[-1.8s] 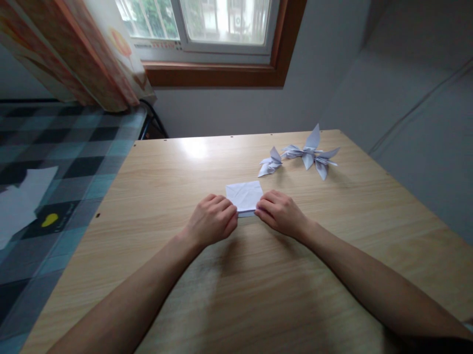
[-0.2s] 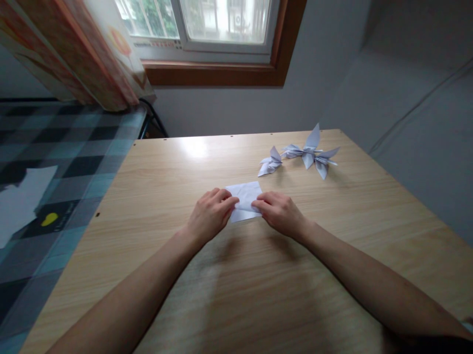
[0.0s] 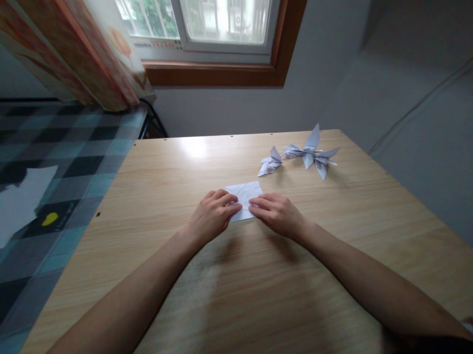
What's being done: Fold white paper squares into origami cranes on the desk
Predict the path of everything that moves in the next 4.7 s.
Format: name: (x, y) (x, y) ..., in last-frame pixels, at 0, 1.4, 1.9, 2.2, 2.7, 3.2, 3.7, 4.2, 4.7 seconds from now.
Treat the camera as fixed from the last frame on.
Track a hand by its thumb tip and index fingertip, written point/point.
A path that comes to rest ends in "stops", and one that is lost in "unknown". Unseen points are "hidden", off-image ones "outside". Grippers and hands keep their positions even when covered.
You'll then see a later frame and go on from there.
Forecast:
white folded origami paper square: (245, 201) (250, 210) (249, 208) (249, 209) (248, 206) stops
left hand: (235, 210)/(241, 211) (239, 219)/(245, 199) (239, 220)/(244, 200) (241, 220)/(244, 199) (245, 226)/(244, 199) (244, 226)/(244, 198) (228, 214)/(241, 194) (242, 217)/(240, 200) (235, 209)/(235, 205)
right hand: (255, 212)/(249, 213) (267, 202)/(255, 194) (264, 208)/(254, 206) (256, 207)/(257, 208) (250, 225)/(247, 228) (257, 215)/(249, 196) (255, 224)/(263, 221) (263, 204)/(261, 207) (266, 200)/(266, 202)

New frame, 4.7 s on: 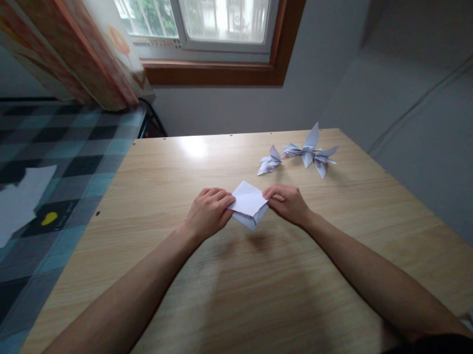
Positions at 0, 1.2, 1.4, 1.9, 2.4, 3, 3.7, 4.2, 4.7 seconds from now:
left hand: (234, 208)/(235, 204) (231, 210)/(238, 213) (233, 215)/(235, 212) (234, 212)/(236, 208) (240, 206)/(243, 195) (225, 197)/(232, 183) (247, 216)/(242, 212) (246, 216)/(242, 215) (248, 223)/(243, 219)
right hand: (266, 198)/(265, 201) (245, 222)/(237, 214) (252, 217)/(247, 216) (267, 217)/(255, 215) (257, 215)/(252, 212) (254, 223)/(245, 220) (255, 216)/(242, 213) (258, 207)/(254, 212) (251, 207)/(239, 203)

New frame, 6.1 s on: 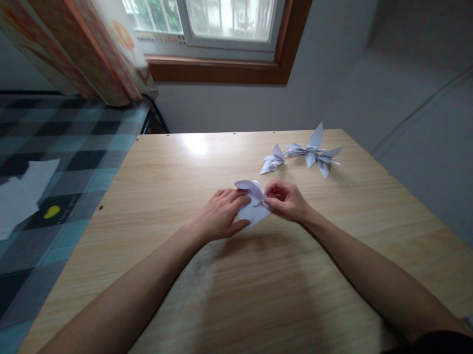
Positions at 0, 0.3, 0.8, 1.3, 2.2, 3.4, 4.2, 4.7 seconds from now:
left hand: (247, 221)/(250, 203) (247, 222)/(249, 205) (248, 221)/(256, 201) (255, 219)/(258, 190) (252, 216)/(252, 205) (249, 217)/(259, 207) (250, 217)/(257, 211) (250, 218)/(264, 210)
right hand: (265, 201)/(267, 198) (257, 195)/(259, 198) (259, 200)/(259, 175) (267, 195)/(260, 186) (256, 197)/(254, 183) (265, 198)/(247, 195) (267, 185)/(268, 184) (266, 190)/(268, 187)

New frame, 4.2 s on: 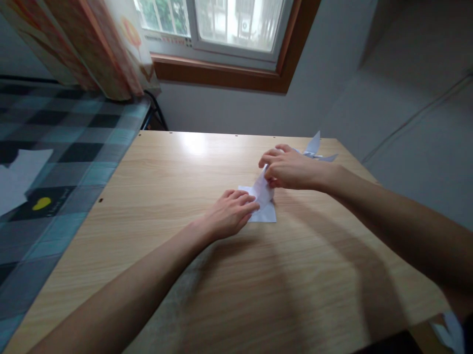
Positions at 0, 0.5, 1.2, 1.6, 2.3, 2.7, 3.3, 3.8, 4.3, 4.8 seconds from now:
white folded origami paper square: (261, 201) (262, 202) (255, 199) (256, 198) (256, 199) (256, 197) (254, 197) (253, 193) (250, 207) (252, 210)
left hand: (252, 215)/(258, 210) (252, 217)/(265, 209) (254, 218)/(251, 214) (253, 218)/(252, 214) (253, 218)/(254, 214) (253, 220)/(251, 217) (252, 222)/(252, 218) (252, 220)/(254, 217) (247, 198)/(247, 195) (242, 195)/(245, 196)
right hand: (269, 185)/(270, 184) (268, 190)/(269, 187) (262, 209)/(268, 213) (264, 201)/(266, 204) (264, 201)/(267, 203) (263, 199)/(264, 200) (260, 198)/(262, 201) (257, 193)/(255, 174) (251, 196)/(249, 196) (257, 192)/(257, 197)

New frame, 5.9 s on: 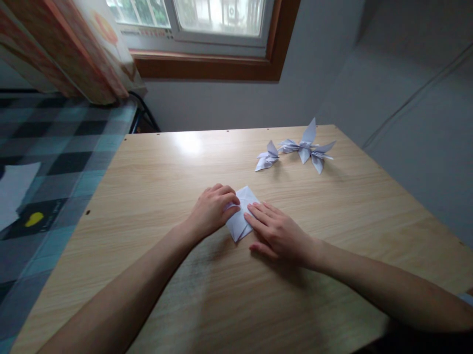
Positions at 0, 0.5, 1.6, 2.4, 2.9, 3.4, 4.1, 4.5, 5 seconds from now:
white folded origami paper square: (242, 213) (247, 214) (241, 212) (254, 182) (244, 200) (244, 198) (244, 195) (247, 195) (248, 202)
left hand: (237, 207)/(238, 208) (245, 235)/(241, 206) (247, 220)/(242, 181) (229, 194)/(229, 179) (237, 204)/(241, 193) (239, 206)/(235, 193) (236, 204)/(237, 202) (237, 212)/(245, 211) (239, 211)/(242, 199)
right hand: (249, 246)/(241, 221) (255, 200)/(259, 184) (248, 207)/(254, 192) (254, 199)/(252, 195) (239, 214)/(236, 188) (258, 216)/(255, 201) (257, 204)/(251, 204) (264, 212)/(262, 220) (250, 231)/(238, 234)

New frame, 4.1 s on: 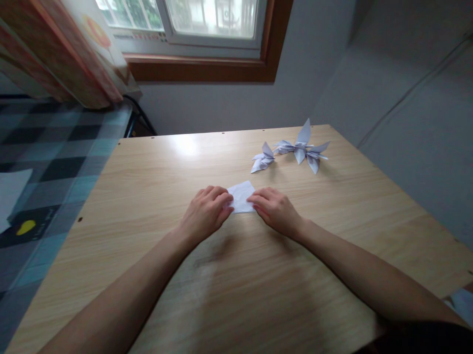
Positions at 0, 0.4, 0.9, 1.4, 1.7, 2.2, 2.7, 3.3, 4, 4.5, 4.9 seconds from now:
white folded origami paper square: (240, 198) (243, 198) (244, 205) (244, 207) (242, 204) (239, 202) (240, 202) (238, 207) (243, 199) (241, 196) (242, 193)
left hand: (232, 207)/(233, 205) (233, 215)/(241, 214) (235, 213)/(238, 201) (233, 212)/(238, 198) (233, 212)/(238, 198) (237, 217)/(237, 198) (238, 219)/(237, 198) (222, 206)/(234, 185) (225, 203)/(225, 204) (231, 205)/(226, 211) (233, 213)/(244, 205)
right hand: (253, 206)/(247, 206) (260, 214)/(259, 222) (246, 234)/(234, 238) (260, 199)/(250, 194) (256, 203)/(250, 204) (246, 207)/(243, 207) (258, 206)/(249, 206) (251, 225)/(257, 225) (263, 200)/(260, 200) (236, 223)/(232, 210) (238, 216)/(233, 210)

